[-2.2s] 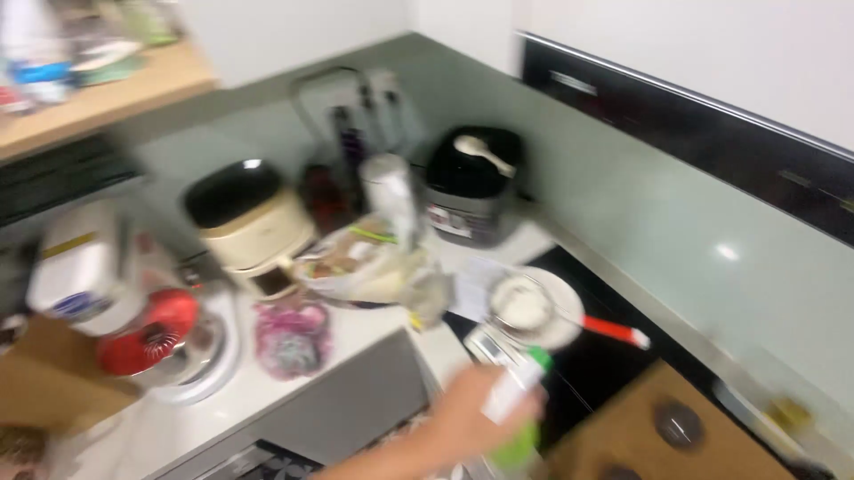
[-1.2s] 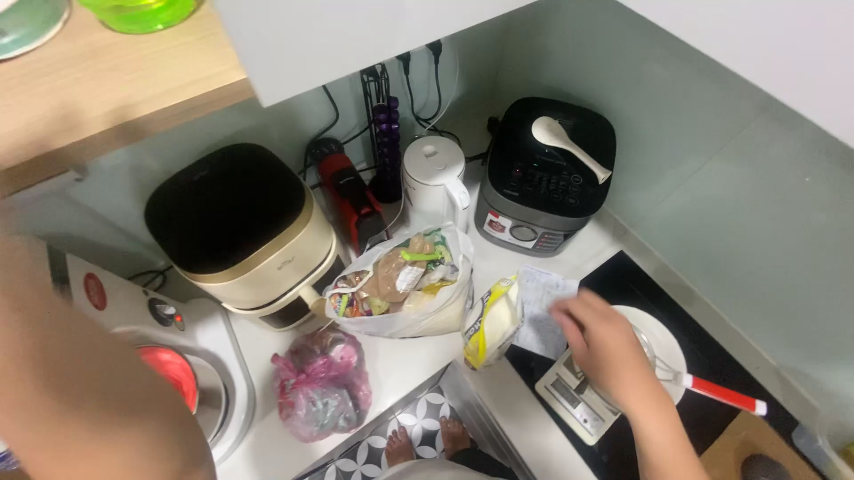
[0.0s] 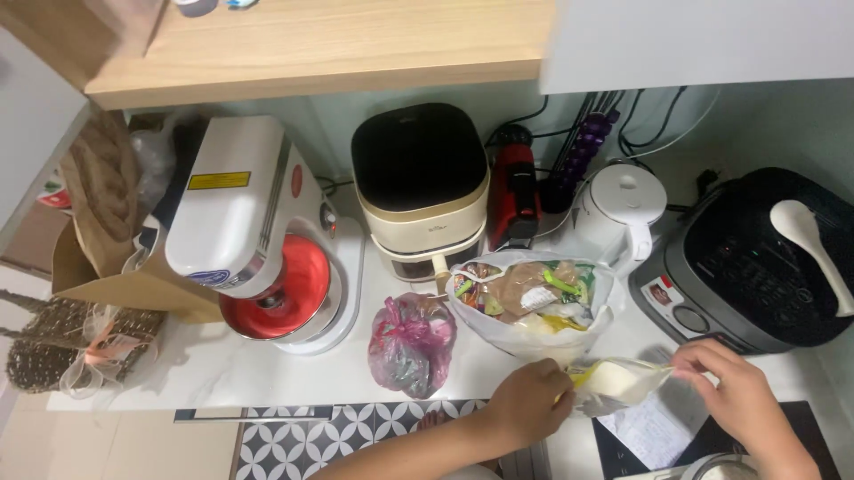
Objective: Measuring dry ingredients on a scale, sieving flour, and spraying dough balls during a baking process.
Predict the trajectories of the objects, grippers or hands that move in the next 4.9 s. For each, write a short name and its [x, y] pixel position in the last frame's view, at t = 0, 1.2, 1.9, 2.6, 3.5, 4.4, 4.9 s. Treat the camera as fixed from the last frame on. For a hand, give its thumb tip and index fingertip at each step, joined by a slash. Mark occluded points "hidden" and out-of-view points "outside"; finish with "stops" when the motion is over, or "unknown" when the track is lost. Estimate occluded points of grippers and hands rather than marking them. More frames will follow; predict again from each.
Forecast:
yellow and white flour bag: [618, 384] [585, 374] [618, 379] [626, 390] [370, 341] outside outside
left hand: [568, 397]/[563, 393] [570, 391]/[569, 384] [592, 381]/[581, 379] [594, 394]/[593, 383] unknown
right hand: [670, 373]/[672, 362] [657, 373]/[662, 371] [629, 371]/[635, 362] [631, 381]/[636, 369] [413, 202]/[400, 169] [476, 55]/[464, 10] [467, 423]/[492, 432]

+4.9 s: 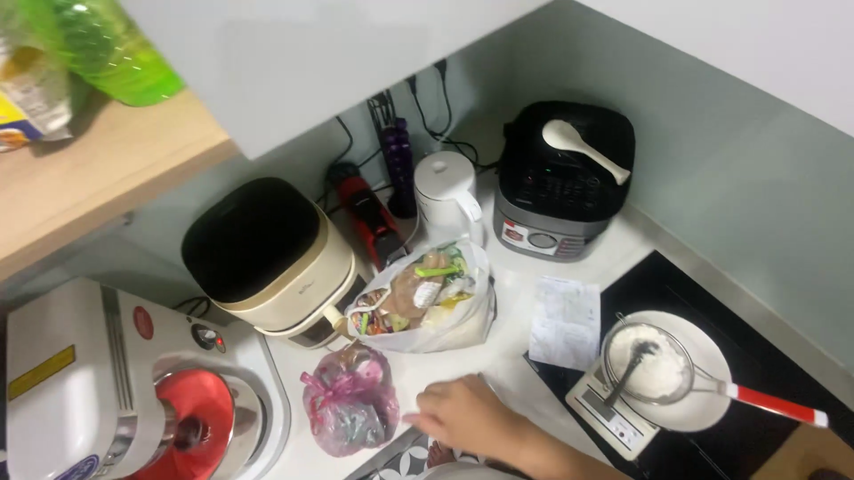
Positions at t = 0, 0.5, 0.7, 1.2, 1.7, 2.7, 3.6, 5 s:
white plastic bag of ingredients: [419, 299] [425, 303] [420, 306] [425, 299] [434, 297] [428, 322] [406, 310] [407, 308]
right hand: [408, 418]/[434, 414] [482, 283]/[468, 271] [477, 280]/[468, 267] [496, 278]/[479, 272] [508, 266]/[504, 254] [435, 299]/[433, 280] [448, 288]/[444, 286] [432, 307]/[428, 296]

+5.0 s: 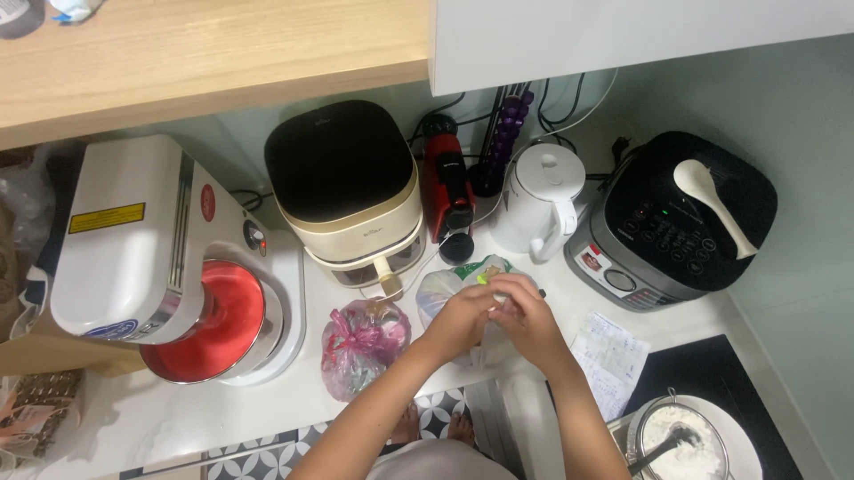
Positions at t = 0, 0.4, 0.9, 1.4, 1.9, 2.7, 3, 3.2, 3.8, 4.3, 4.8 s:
white plastic bag of ingredients: [470, 307] [481, 321] [473, 300] [477, 304] [474, 311] [457, 333] [457, 333] [457, 335] [469, 341] [626, 479] outside
grey cabinet door: [627, 36] [627, 36] [627, 36] [627, 36] [627, 36] outside [762, 4] outside outside outside outside
left hand: [488, 315]/[497, 309] [483, 307]/[483, 309] [486, 313]/[485, 299] [490, 313]/[483, 311] [486, 317]/[479, 297] [419, 331]/[417, 328] [417, 305]/[416, 299] [456, 336]/[463, 313] [463, 335]/[468, 331] [553, 199]/[536, 195] outside
right hand: [493, 314]/[493, 301] [494, 308]/[492, 299] [491, 308]/[490, 300] [494, 302]/[494, 296] [493, 300]/[494, 293] [571, 97]/[536, 87] [688, 188]/[662, 170] outside outside outside outside

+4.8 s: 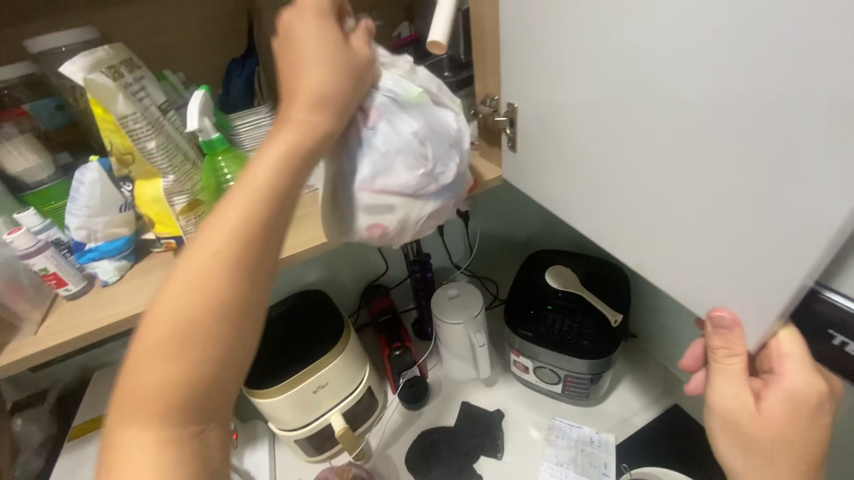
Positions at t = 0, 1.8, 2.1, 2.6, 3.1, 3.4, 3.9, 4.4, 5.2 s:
white plastic bag of ingredients: [398, 149] [421, 118] [421, 118] [421, 118] hidden hidden hidden hidden hidden
pink plastic bag: [347, 473] [323, 149] [402, 34] hidden hidden hidden hidden hidden hidden
grey cabinet door: [667, 140] [684, 126] [710, 163] [690, 210] [414, 199] stops
black cleaning cloth: [456, 444] [456, 444] [456, 444] [456, 444] [483, 406] [472, 413] [490, 445] [524, 429] [441, 431]
handwritten paper note: [578, 452] [578, 452] [578, 452] [578, 452] [578, 452] [578, 452] [578, 452] [578, 470] [565, 454]
left hand: [366, 16]/[352, 23] [241, 171]/[259, 154] [347, 157]/[353, 134] [427, 235]/[423, 204] [490, 404]/[490, 363] [477, 440]/[480, 407] [498, 411]/[497, 420] [536, 444]/[541, 407] outside
right hand: [721, 313]/[712, 330] [801, 338]/[778, 332] [786, 349]/[750, 362] [631, 363]/[646, 407] [370, 364]/[391, 364] outside [489, 443]/[498, 459] outside/[543, 479] outside

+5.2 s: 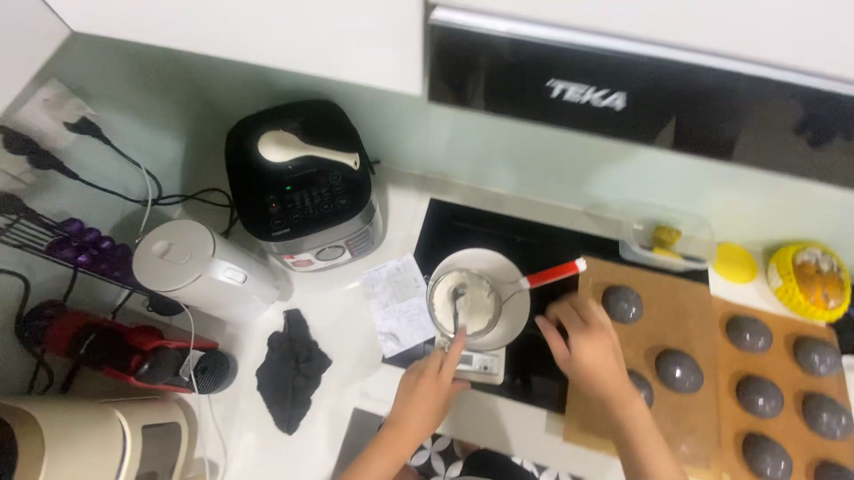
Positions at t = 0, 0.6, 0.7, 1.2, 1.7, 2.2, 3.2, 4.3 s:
metal sieve with red handle: [464, 304] [499, 297] [505, 296] [516, 299] stops
metal spoon: [456, 312] [493, 291] [500, 288] [508, 298] [494, 293] [493, 285] [512, 299] [520, 307]
left hand: [462, 387]/[456, 333] [499, 317]/[503, 296] [501, 317]/[506, 296] [501, 319]/[504, 307] [491, 287]/[493, 293] [488, 279]/[494, 289] [508, 308]/[509, 303] [509, 324]/[513, 316]
right hand: [537, 324]/[555, 328] [559, 307]/[557, 294] [564, 315]/[563, 303] [551, 354]/[559, 346] [552, 351]/[562, 339] stops

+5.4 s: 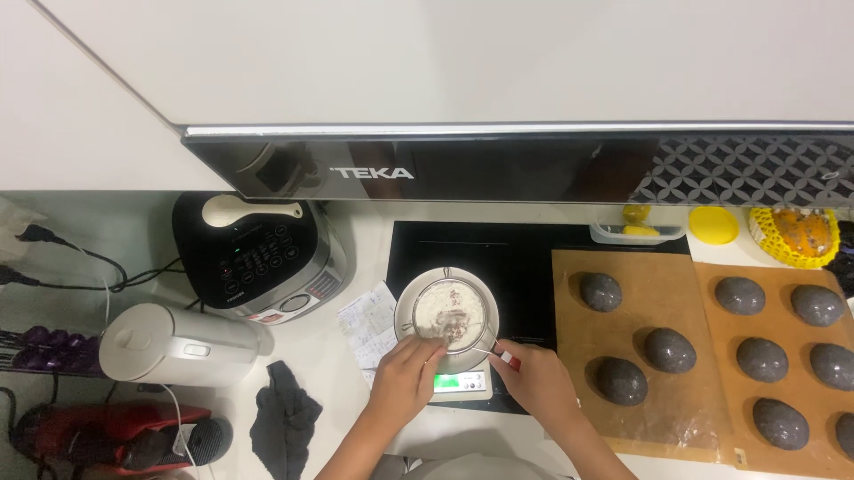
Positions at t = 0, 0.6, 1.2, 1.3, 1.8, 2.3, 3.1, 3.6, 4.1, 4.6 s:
metal spoon: [447, 331] [438, 327] [424, 320] [426, 317] [427, 313] [432, 310] [441, 318] [449, 325] [449, 327] [438, 330]
left hand: [440, 352]/[441, 345] [433, 345]/[434, 336] [409, 311]/[419, 322] [411, 310]/[421, 319] [412, 309]/[422, 316] [418, 312]/[424, 315] [437, 330]/[437, 327] [441, 345]/[443, 336] [439, 345]/[440, 337] [431, 350]/[430, 340]

